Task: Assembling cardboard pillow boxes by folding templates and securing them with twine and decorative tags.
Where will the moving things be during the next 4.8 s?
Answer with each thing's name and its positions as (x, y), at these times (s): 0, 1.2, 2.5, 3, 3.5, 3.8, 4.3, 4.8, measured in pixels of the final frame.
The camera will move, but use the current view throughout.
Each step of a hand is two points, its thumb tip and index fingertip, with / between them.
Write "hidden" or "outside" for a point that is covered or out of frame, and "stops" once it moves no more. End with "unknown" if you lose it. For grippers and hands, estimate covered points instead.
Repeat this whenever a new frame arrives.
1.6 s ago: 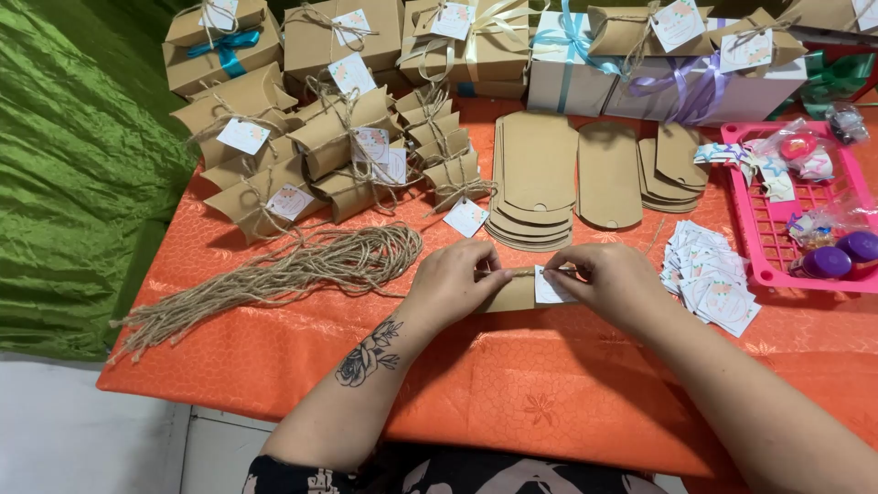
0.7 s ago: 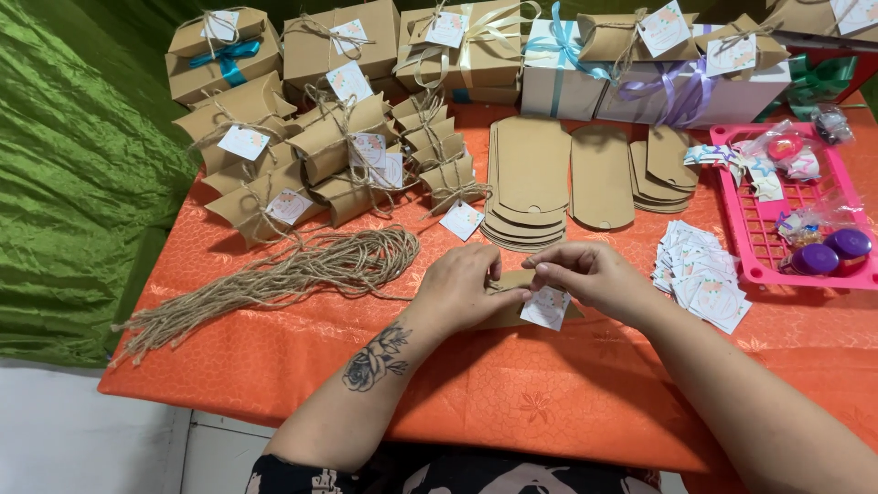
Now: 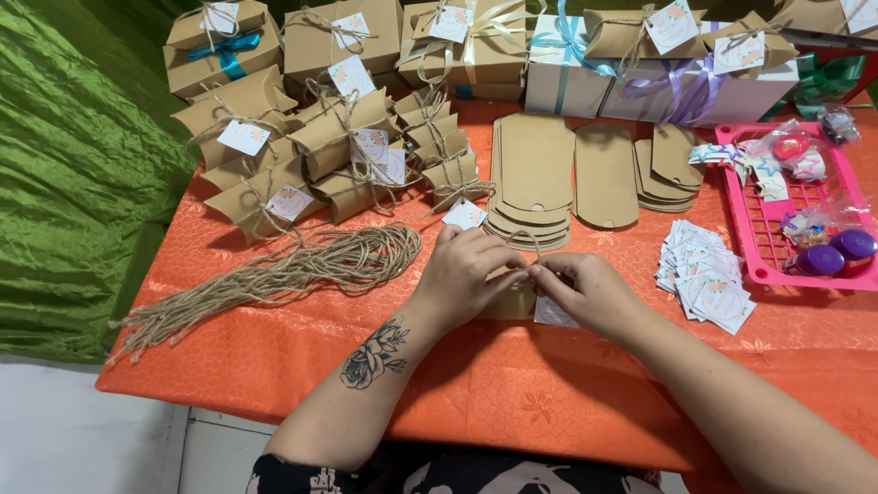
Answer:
kraft pillow box with tag: (510, 301) (518, 298) (504, 302) (511, 297) (511, 296) (511, 297) (511, 294) (432, 159)
jute twine piece: (530, 269) (532, 274) (525, 276) (523, 286) (521, 287) (521, 288) (519, 284) (434, 172)
white gift tag: (553, 312) (548, 304) (542, 301) (540, 299) (538, 303) (538, 303) (536, 302) (458, 194)
left hand: (525, 270)/(520, 265) (527, 276)/(526, 274) (508, 277)/(513, 268) (494, 270)/(495, 267) (487, 268)/(489, 265) (484, 264)/(487, 261) (483, 315)/(476, 287) (405, 212)/(383, 164)
right hand: (538, 270)/(535, 290) (544, 277)/(544, 263) (538, 283)/(551, 289) (558, 309)/(580, 310) (570, 326)/(585, 328) (572, 327)/(585, 331) (561, 289)/(567, 272) (557, 287)/(561, 276)

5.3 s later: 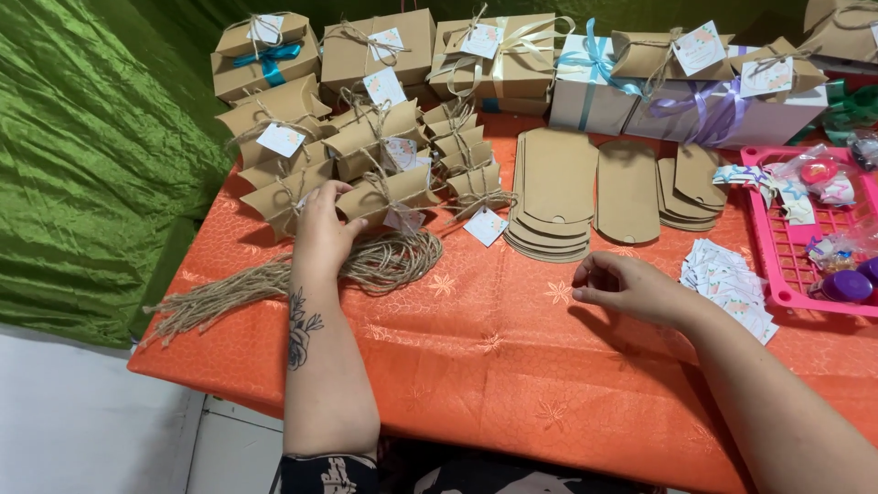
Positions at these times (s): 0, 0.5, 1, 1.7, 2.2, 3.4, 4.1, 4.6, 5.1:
kraft pillow box template: (627, 192) (627, 192) (627, 192) (627, 192) (630, 186) (537, 253) (513, 263) (486, 219) (493, 225)
left hand: (365, 224)/(348, 194) (374, 211)/(365, 175) (531, 278)/(536, 255) (528, 278)/(531, 264) (527, 279)/(529, 265) (550, 301)/(530, 213) (554, 320)/(531, 219) (495, 229)/(501, 201) (480, 225)/(512, 209)
right hand: (576, 298)/(581, 289) (574, 297)/(579, 288) (600, 256)/(603, 253) (622, 241)/(624, 224) (627, 236)/(629, 230) (596, 246)/(591, 249) (562, 273)/(564, 254) (577, 275)/(577, 247) (552, 293)/(568, 247)

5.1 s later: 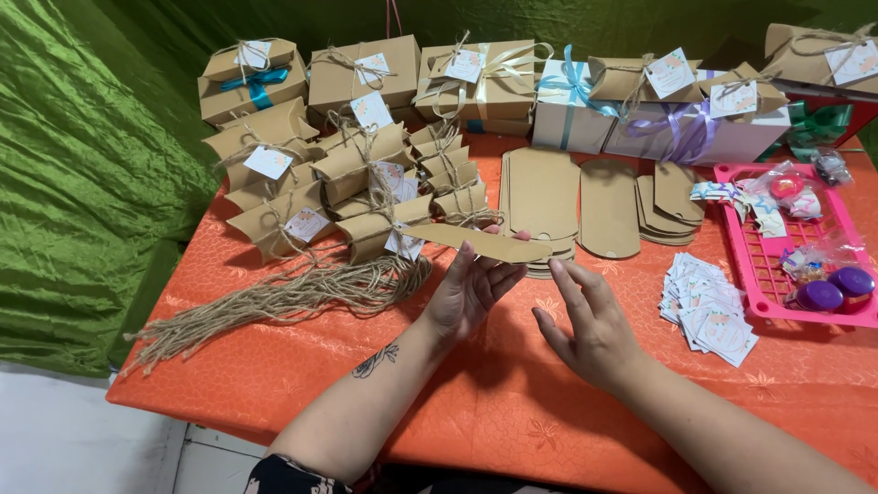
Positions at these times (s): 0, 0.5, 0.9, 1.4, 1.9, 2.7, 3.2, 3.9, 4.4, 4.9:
kraft pillow box template: (479, 243) (484, 245) (482, 246) (480, 246) (479, 246) (469, 243) (465, 241) (493, 260) (510, 262) (480, 245)
left hand: (467, 243)/(498, 226) (473, 248)/(502, 227) (478, 251)/(501, 228) (480, 254)/(495, 228) (483, 255)/(494, 227) (493, 262)/(484, 221) (489, 256)/(477, 220) (515, 275)/(504, 241) (487, 255)/(499, 224) (487, 257)/(464, 222)
right hand: (539, 308)/(552, 263) (539, 313)/(551, 267) (538, 318)/(554, 273) (531, 316)/(533, 280) (531, 317)/(536, 281) (536, 318)/(541, 282) (535, 314)/(535, 278) (559, 284)/(561, 283) (549, 298)/(550, 286) (531, 309)/(535, 298)

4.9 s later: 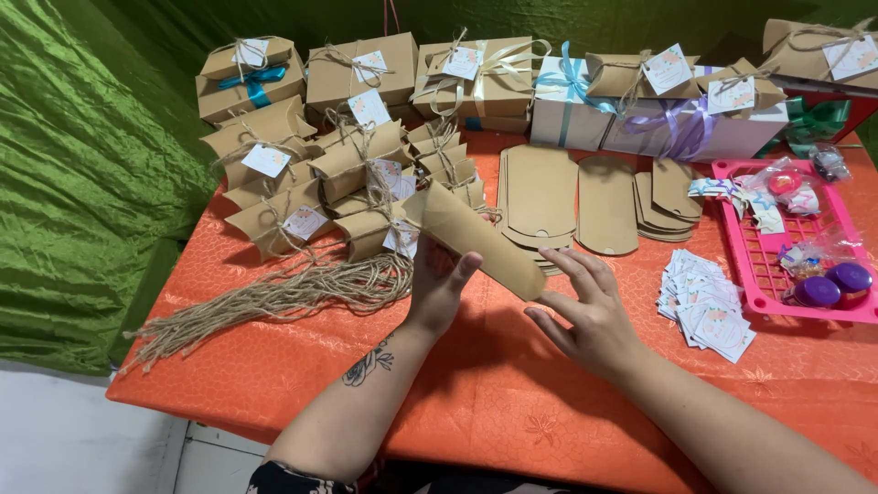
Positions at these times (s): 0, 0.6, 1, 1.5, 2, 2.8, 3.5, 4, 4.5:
kraft pillow box template: (477, 242) (529, 271) (540, 283) (541, 293) (545, 299) (563, 301) (541, 282) (533, 278) (541, 276)
left hand: (485, 254)/(461, 219) (539, 308)/(531, 244) (547, 318)/(543, 259) (552, 335)/(552, 271) (550, 344)/(558, 276) (525, 293)/(538, 259) (526, 280)/(549, 275) (510, 295)/(519, 261) (511, 315)/(517, 242)
right hand: (529, 306)/(533, 294) (526, 320)/(552, 249) (519, 334)/(577, 261) (525, 327)/(564, 262) (532, 352)/(553, 266) (592, 284)/(577, 261) (585, 250)/(571, 240) (571, 252)/(557, 257) (571, 244)/(559, 257)

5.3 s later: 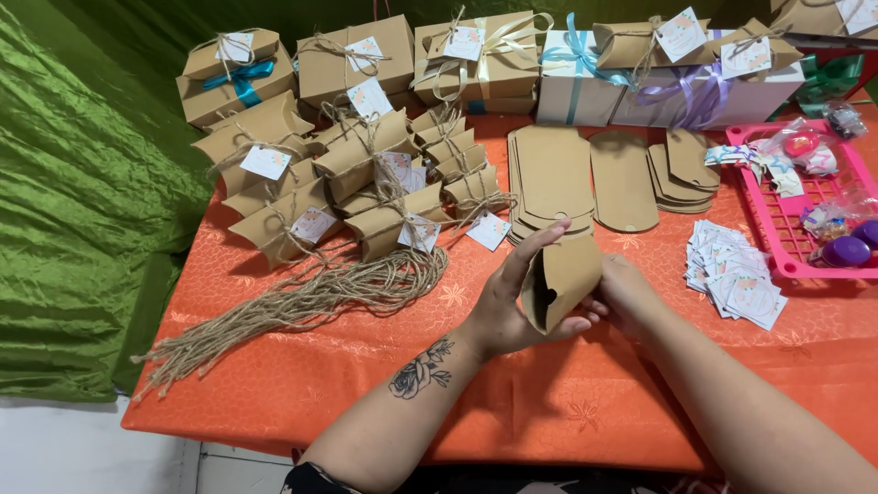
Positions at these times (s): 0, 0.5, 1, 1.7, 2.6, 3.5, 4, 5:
kraft pillow box template: (562, 280) (531, 261) (539, 263) (556, 277) (558, 259) (571, 315) (571, 304) (569, 293)
small purple-capped bottle: (844, 251) (844, 251) (844, 251) (623, 243) hidden hidden hidden hidden
left hand: (591, 326)/(562, 228) (558, 302)/(525, 222) (558, 316)/(538, 229) (575, 332)/(554, 246) (577, 309)/(536, 233) (555, 320)/(584, 281) (562, 300)/(572, 269) (545, 284)/(556, 262)
right hand: (582, 255)/(573, 280) (705, 184)/(700, 185) (811, 214)/(861, 216) (633, 263)/(608, 232) (579, 279)/(596, 231) (602, 319)/(606, 309) (597, 304)/(609, 289) (589, 286)/(574, 269)

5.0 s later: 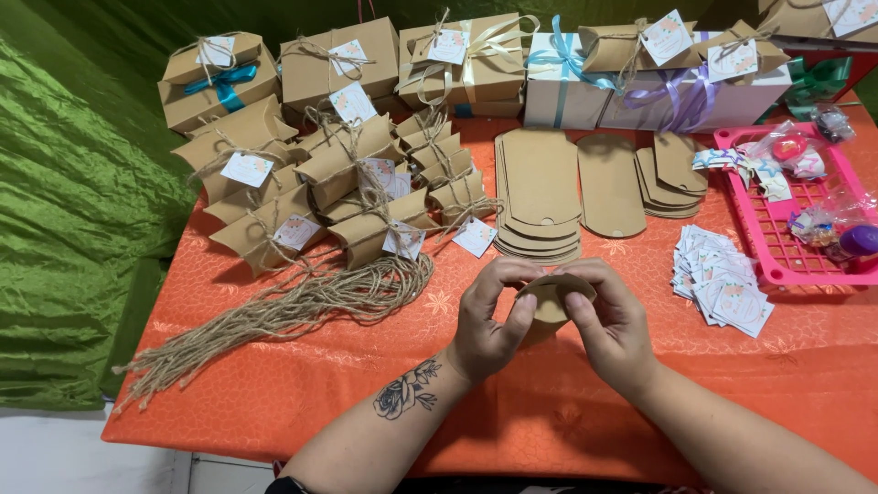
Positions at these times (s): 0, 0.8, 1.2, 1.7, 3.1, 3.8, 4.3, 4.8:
kraft pillow box template: (553, 302) (550, 307) (546, 308) (551, 297) (529, 309) (536, 310) (555, 322) (555, 322)
jute twine piece: hidden hidden hidden hidden (321, 229) (310, 97) (683, 132) (568, 189)
left hand: (528, 293)/(540, 271) (527, 292)/(542, 282) (527, 300)/(542, 291) (537, 313)/(537, 238) (326, 243)/(326, 251) outside (603, 99)/(621, 120) (442, 213)/(442, 190)
right hand: (574, 294)/(559, 277) (576, 294)/(557, 279) (577, 299)/(559, 290) (553, 310)/(582, 283) (557, 295)/(557, 285) (563, 290)/(563, 287) (592, 251)/(599, 184) (703, 211)/(688, 214)

